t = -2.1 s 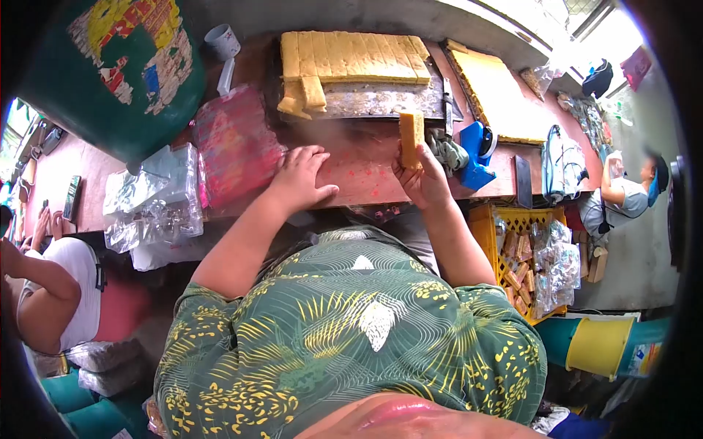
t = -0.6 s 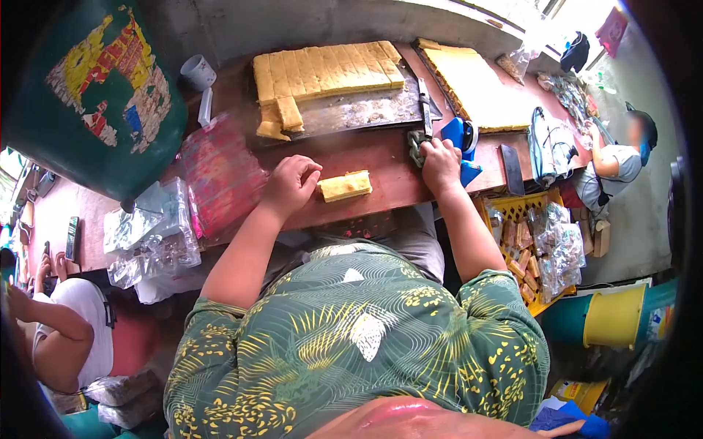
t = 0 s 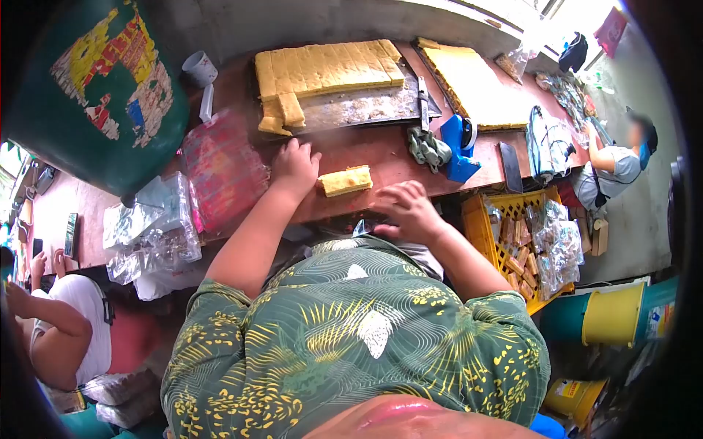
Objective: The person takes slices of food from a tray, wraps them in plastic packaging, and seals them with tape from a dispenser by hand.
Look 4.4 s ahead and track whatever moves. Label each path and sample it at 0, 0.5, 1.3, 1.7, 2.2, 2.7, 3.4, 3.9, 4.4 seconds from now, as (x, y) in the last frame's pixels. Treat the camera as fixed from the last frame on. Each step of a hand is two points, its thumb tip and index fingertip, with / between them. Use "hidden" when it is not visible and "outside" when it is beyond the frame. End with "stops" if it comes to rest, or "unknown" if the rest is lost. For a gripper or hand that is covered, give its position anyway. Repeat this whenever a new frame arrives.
left hand: (317, 155)/(308, 148) (334, 161)/(339, 150) (336, 183)/(340, 163) (336, 184)/(337, 169) (337, 182)/(338, 166) (320, 176)/(321, 168) (319, 187)/(312, 185) (314, 203)/(314, 194) (327, 205)/(314, 186)
right hand: (381, 225)/(374, 204) (368, 176)/(370, 168) (378, 170)/(384, 143) (429, 156)/(425, 133) (376, 189)/(383, 139) (368, 173)/(375, 169) (369, 182)/(375, 176) (377, 197)/(373, 191) (366, 214)/(367, 189)

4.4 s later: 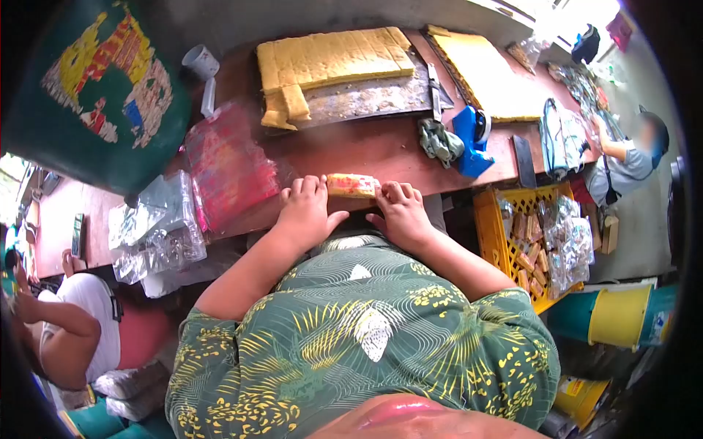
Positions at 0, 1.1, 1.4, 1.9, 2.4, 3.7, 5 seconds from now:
yellow cake slice: (351, 185) (385, 181) (395, 180) (374, 187) (377, 184) (356, 192) (381, 185)
clear plastic wrapper with red print: (351, 184) (371, 181) (377, 179) (372, 188) stops
left hand: (334, 202)/(321, 182) (385, 205)/(376, 157) (379, 207)/(376, 159) (374, 210)/(367, 160) stops
right hand: (375, 211)/(376, 185) (456, 231)/(446, 187) (397, 332)/(357, 324) (385, 356)/(328, 359) (492, 139)/(489, 123) (486, 104)/(491, 108) (484, 138)/(491, 112)

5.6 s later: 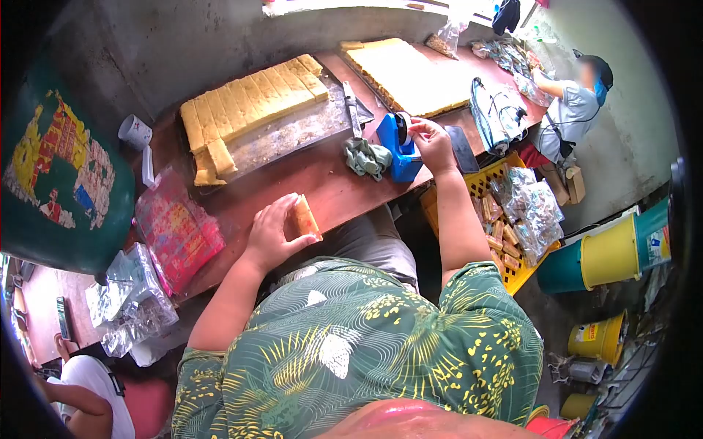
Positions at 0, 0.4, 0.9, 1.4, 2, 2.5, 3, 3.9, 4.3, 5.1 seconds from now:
strip of clear tape: hidden (417, 149) (415, 174) (418, 174) (418, 161) (423, 157) (414, 165) (411, 184) (415, 175) (425, 176)
right hand: (409, 133)/(409, 130) (422, 153)/(423, 152) (416, 176)/(417, 175) (426, 168)/(427, 166) (430, 155)/(415, 168) (429, 155)/(427, 156) (420, 173)/(425, 183) (414, 185)/(413, 183) (424, 166)/(423, 182) (423, 175)/(433, 180)

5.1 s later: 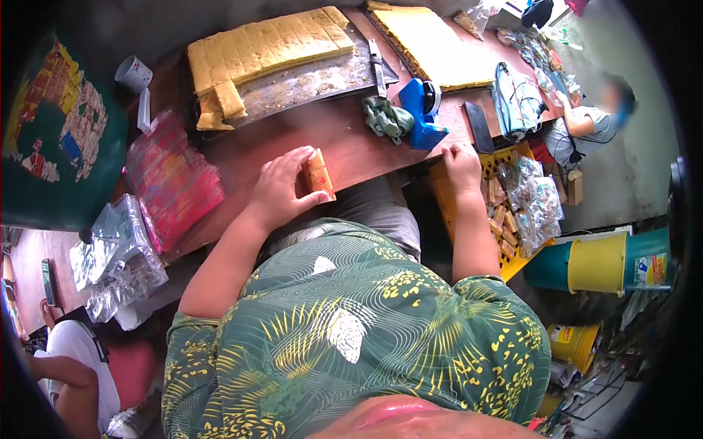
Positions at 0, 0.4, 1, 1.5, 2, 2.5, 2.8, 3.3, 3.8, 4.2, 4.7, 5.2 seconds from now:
yellow cake slice: (319, 176) (317, 174) (320, 180) (332, 184) (326, 173) (297, 167) (297, 163) (301, 164) (301, 165) (306, 168) (313, 157) (312, 156)
clear plastic wrapper with red print: (319, 176) (317, 176) (322, 185) (334, 187) (328, 174) (298, 164) (298, 162) (301, 164) (301, 165) (306, 168) (318, 154) (318, 152)
strip of clear tape: (444, 148) (326, 197) hidden hidden hidden hidden hidden hidden hidden hidden hidden hidden
left hand: (325, 199)/(310, 152) (320, 193)/(310, 150) (309, 194)/(310, 152) (318, 195)/(316, 160) (317, 185)/(310, 163) (311, 171)/(297, 155) (310, 172)/(294, 154) (308, 170)/(295, 151) (314, 178)/(297, 153) (300, 167)/(281, 149) (301, 177)/(295, 147) (297, 175)/(291, 148)
right hand: (443, 147)/(451, 154) (331, 222)/(329, 211) (321, 175)/(326, 164) (328, 166)/(331, 164) (348, 158)/(351, 157) (302, 155)/(313, 149) (302, 153)/(318, 139) (311, 163)/(315, 154) (295, 181)/(307, 151) (315, 184)/(313, 155) (457, 119)/(469, 111) (468, 142)/(489, 141)

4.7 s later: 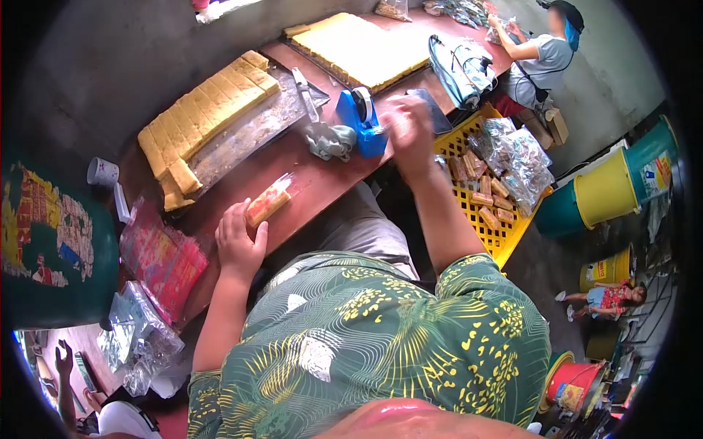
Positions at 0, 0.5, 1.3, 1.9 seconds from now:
yellow cake slice: (268, 204) (265, 204) (250, 216) (262, 207)
clear plastic wrapper with red print: (271, 200) (269, 199) (252, 215) (265, 204)
black smartphone: (432, 110) (427, 110) (136, 297) (70, 363)
left hand: (264, 225)/(248, 201) (258, 225)/(244, 204) (138, 309)/(138, 293) (72, 368)/(71, 359)
right hand: (384, 118)/(393, 104) (421, 129)/(444, 119) (261, 222)/(246, 203) (280, 194)/(270, 187)

